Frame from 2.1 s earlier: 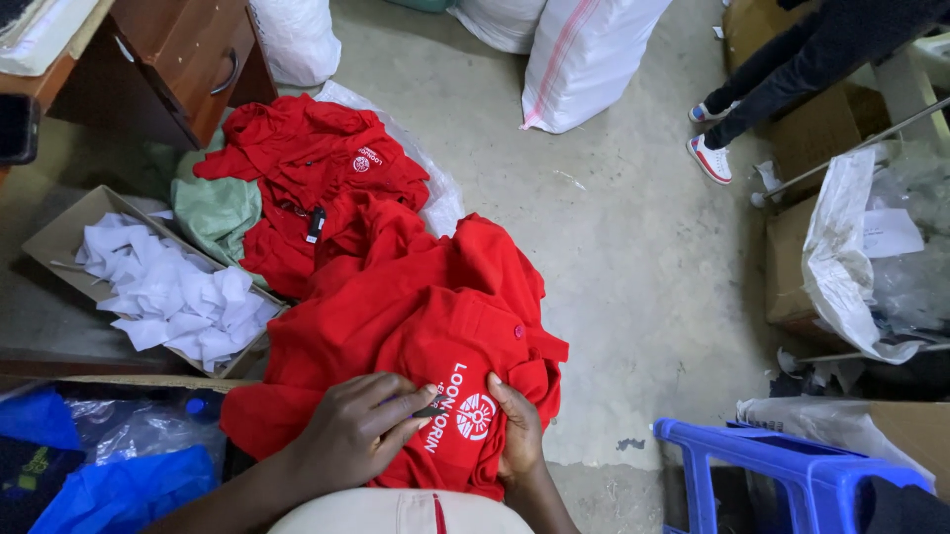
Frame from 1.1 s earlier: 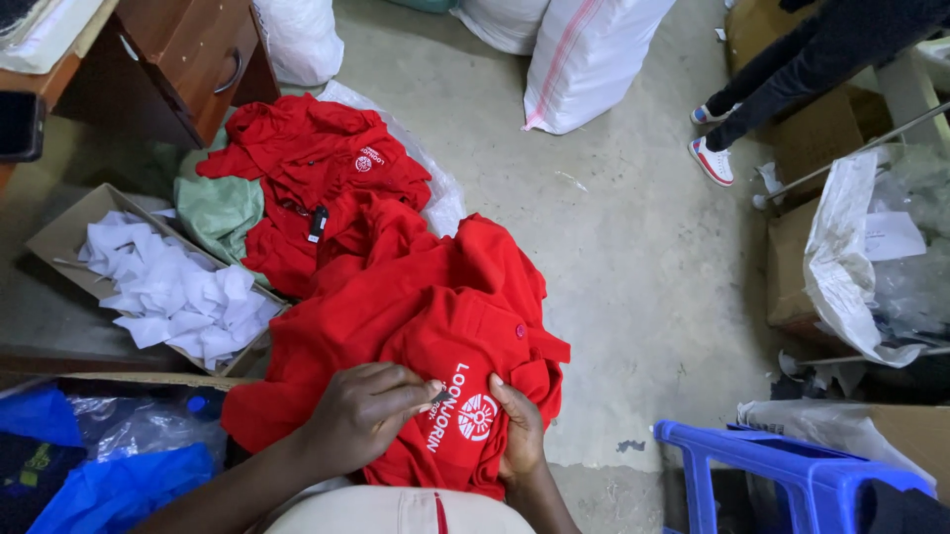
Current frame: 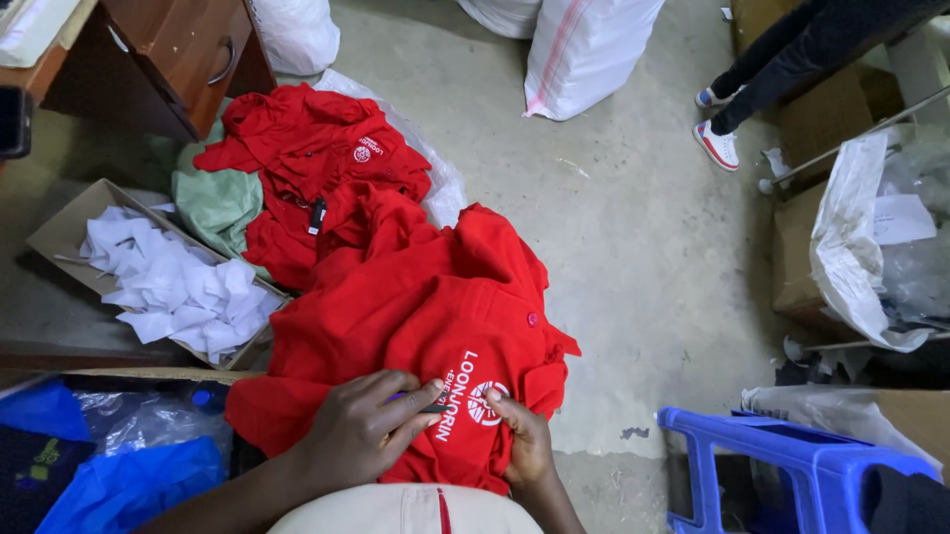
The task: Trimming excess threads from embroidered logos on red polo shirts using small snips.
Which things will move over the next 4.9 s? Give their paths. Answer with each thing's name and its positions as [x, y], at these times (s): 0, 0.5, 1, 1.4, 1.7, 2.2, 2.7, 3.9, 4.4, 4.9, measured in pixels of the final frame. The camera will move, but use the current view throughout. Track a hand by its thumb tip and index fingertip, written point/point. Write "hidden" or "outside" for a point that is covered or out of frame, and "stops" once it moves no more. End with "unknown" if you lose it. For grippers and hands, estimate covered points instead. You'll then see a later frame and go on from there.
small thread snips with purple handle: [417, 405] [418, 406] [421, 405] [431, 402] [430, 401] [426, 415] [430, 417] [434, 408] [433, 407] [426, 428]

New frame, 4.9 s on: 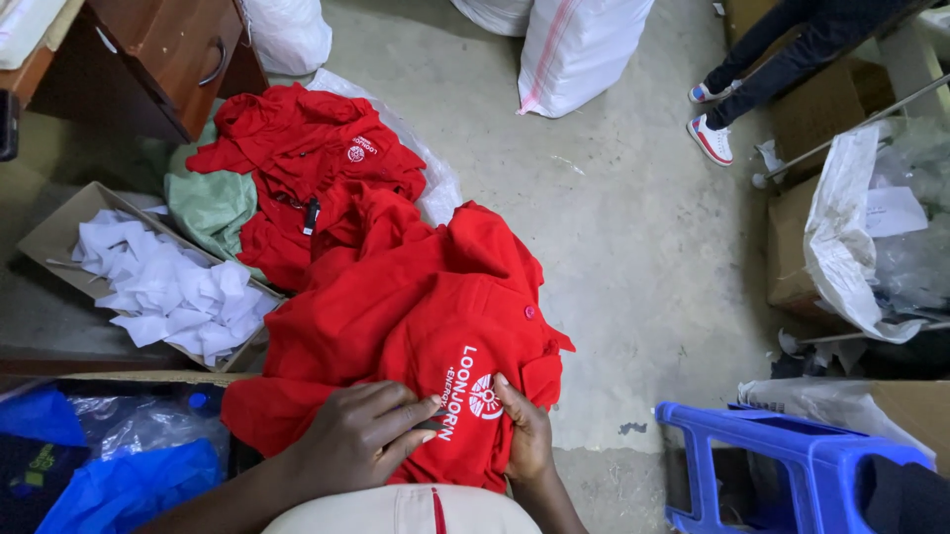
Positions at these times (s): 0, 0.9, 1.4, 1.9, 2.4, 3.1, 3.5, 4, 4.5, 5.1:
small thread snips with purple handle: [422, 424] [427, 421] [429, 413] [414, 418] [380, 391] [417, 405] stops
left hand: [435, 430]/[437, 400] [440, 429]/[445, 401] [437, 416]/[442, 398] [441, 439]/[445, 391] [397, 383]/[417, 352] [411, 416]/[431, 376] stops
right hand: [502, 379]/[481, 373] [500, 376]/[469, 369] [502, 378]/[464, 370] [461, 433]/[444, 395] [489, 389]/[479, 379] [492, 380]/[478, 365] [496, 380]/[475, 365] [496, 384]/[480, 365] stops

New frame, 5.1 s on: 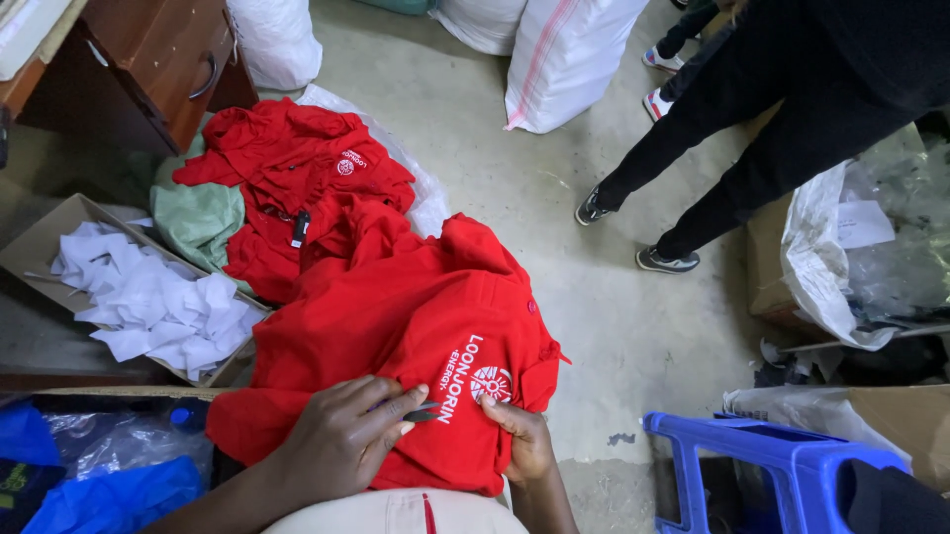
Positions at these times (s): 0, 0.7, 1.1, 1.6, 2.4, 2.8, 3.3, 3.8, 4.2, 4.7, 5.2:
small thread snips with purple handle: [411, 415] [413, 413] [422, 410] [418, 411] [436, 396] [440, 400] [440, 403] [441, 395] [439, 410] stops
left hand: [402, 421]/[424, 390] [411, 422]/[431, 387] [408, 415]/[431, 387] [408, 414]/[426, 385] [438, 406]/[446, 376] [438, 410]/[449, 379] [440, 408]/[453, 384] [435, 400]/[444, 379] [445, 417]/[450, 389] [443, 425]/[451, 396] [446, 422]/[460, 396]
right hand: [486, 396]/[473, 378] [481, 397]/[464, 379] [480, 399]/[464, 381] [482, 399]/[472, 372] [491, 388]/[481, 364] [491, 386]/[475, 361] [485, 389]/[470, 363] [480, 393]/[470, 360] [494, 383]/[480, 355] stops

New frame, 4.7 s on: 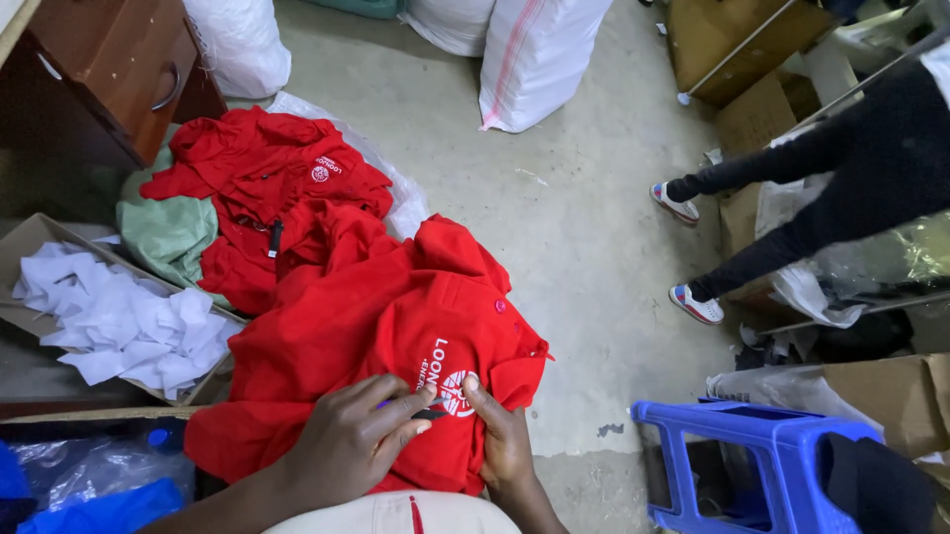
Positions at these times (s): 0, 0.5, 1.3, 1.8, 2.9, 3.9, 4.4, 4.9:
right hand: [470, 378]/[461, 355] [470, 379]/[464, 350] [466, 379]/[449, 359] [491, 373]/[450, 358] [478, 378]/[472, 347] [474, 381]/[468, 353] [473, 382]/[461, 359] [492, 402]/[486, 365]

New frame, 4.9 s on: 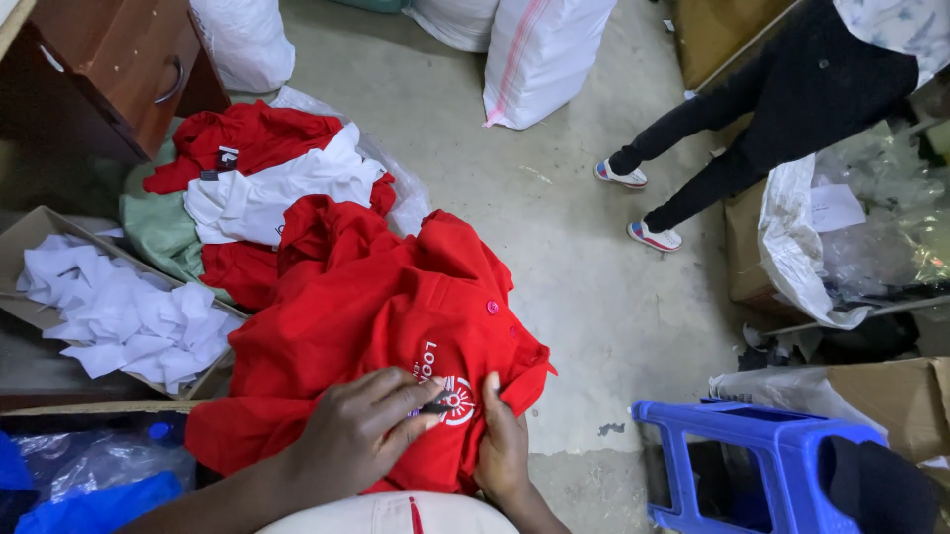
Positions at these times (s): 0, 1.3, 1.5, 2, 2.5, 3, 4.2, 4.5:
small thread snips with purple handle: [426, 408] [432, 411] [444, 419] [429, 403] [416, 392] [435, 420] [428, 412] [430, 409]
left hand: [436, 415]/[439, 385] [438, 421]/[452, 400] [441, 427]/[453, 403] [430, 412]/[448, 397] [428, 397]/[434, 365] [450, 434]/[455, 403] [437, 417]/[451, 400] [434, 414]/[447, 396]
right hand: [492, 402]/[486, 364] [481, 404]/[490, 361] [463, 414]/[492, 363] [494, 365]/[464, 353] [440, 411]/[442, 356] [470, 425]/[501, 376] [481, 410]/[483, 370] [472, 420]/[482, 373]

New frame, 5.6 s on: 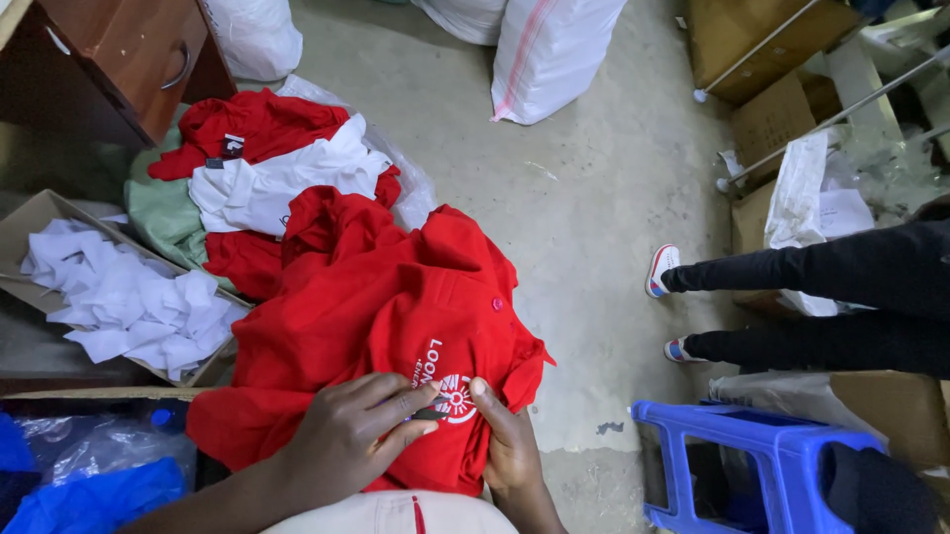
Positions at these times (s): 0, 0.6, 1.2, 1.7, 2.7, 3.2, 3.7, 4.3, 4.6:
small thread snips with purple handle: [422, 414] [433, 416] [430, 410] [430, 416] [434, 416] [436, 406] [441, 407] [443, 406] [432, 412]
left hand: [435, 423]/[432, 392] [445, 422]/[448, 395] [445, 421]/[452, 391] [451, 420]/[455, 388] [452, 421]/[457, 389] [449, 409]/[458, 385] [445, 408]/[458, 386] [445, 417]/[449, 392] [441, 423]/[446, 398]
right hand: [477, 379]/[462, 349] [491, 376]/[479, 349] [495, 377]/[487, 345] [493, 372]/[479, 340] [494, 374]/[484, 339] [493, 373]/[485, 340] [488, 375]/[484, 346] [491, 375]/[485, 342] [481, 375]/[470, 343]

